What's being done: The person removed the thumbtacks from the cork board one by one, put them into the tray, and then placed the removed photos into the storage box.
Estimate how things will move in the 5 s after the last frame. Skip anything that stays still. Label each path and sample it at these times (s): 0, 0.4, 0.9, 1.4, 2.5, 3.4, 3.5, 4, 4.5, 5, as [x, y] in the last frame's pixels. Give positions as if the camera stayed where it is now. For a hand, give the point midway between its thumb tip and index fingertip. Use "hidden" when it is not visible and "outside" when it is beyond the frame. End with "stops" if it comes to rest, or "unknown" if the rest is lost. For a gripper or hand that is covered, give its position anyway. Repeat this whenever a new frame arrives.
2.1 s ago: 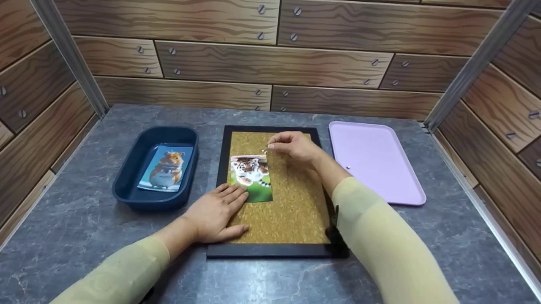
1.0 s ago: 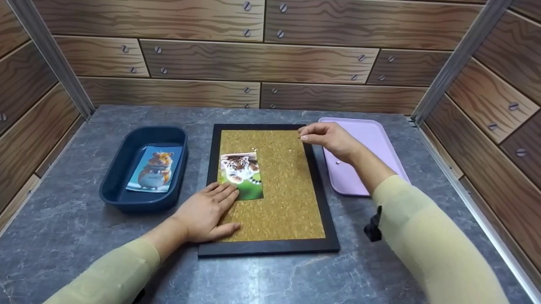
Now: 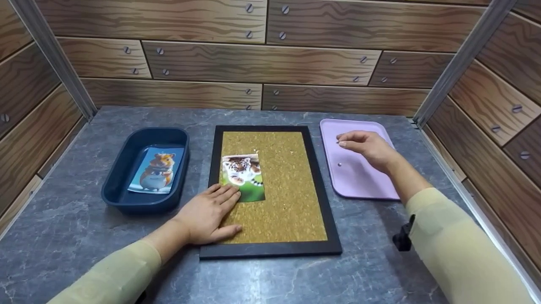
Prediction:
small silver thumbtack: [337, 141] [343, 145] [351, 149] [356, 156] [355, 166] [354, 170] stops
right hand: [344, 149] [350, 151] [357, 154] [362, 159] [361, 169] [360, 171] [359, 171] [361, 170] [360, 160] [342, 144]

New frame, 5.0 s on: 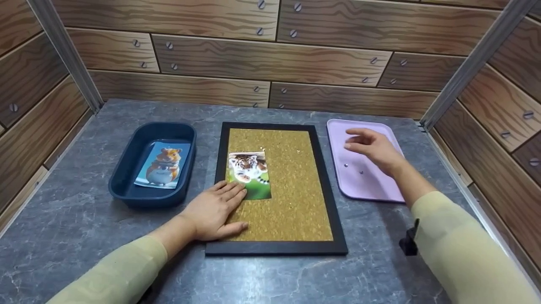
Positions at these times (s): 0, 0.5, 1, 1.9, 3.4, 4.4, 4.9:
right hand: [350, 144] [318, 144] [295, 147] [276, 152] [271, 163] stops

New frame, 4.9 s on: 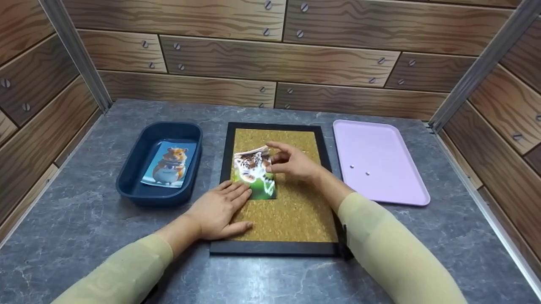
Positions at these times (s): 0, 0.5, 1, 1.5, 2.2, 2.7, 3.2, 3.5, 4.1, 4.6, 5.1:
tiger cub photo: [254, 174] [254, 174] [253, 174] [254, 175] [253, 175] [253, 175] [255, 175] [261, 174] [265, 166] [262, 163] [254, 161]
right hand: [275, 161] [279, 166] [279, 175] [279, 182] [279, 188] [279, 188] [282, 188] [287, 186] [291, 178] [287, 175] [282, 173]

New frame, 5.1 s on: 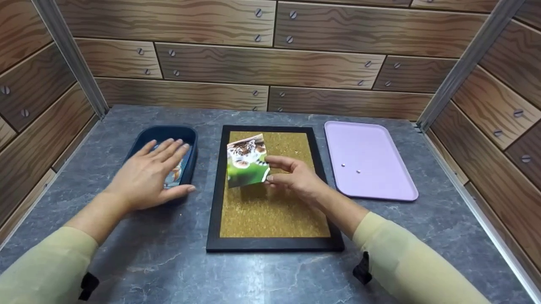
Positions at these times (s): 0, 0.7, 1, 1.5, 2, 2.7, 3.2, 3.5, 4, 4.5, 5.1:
tiger cub photo: [248, 161] [231, 151] [223, 145] [210, 138] [196, 135] [177, 144] [169, 148] [167, 150] [162, 154] [161, 158] [163, 160]
left hand: [201, 170] [160, 175] [151, 178] [147, 181] unknown
right hand: [275, 173] [259, 164] [253, 159] [240, 152] [225, 148] [208, 153] [199, 157] [197, 159] [192, 162] stops

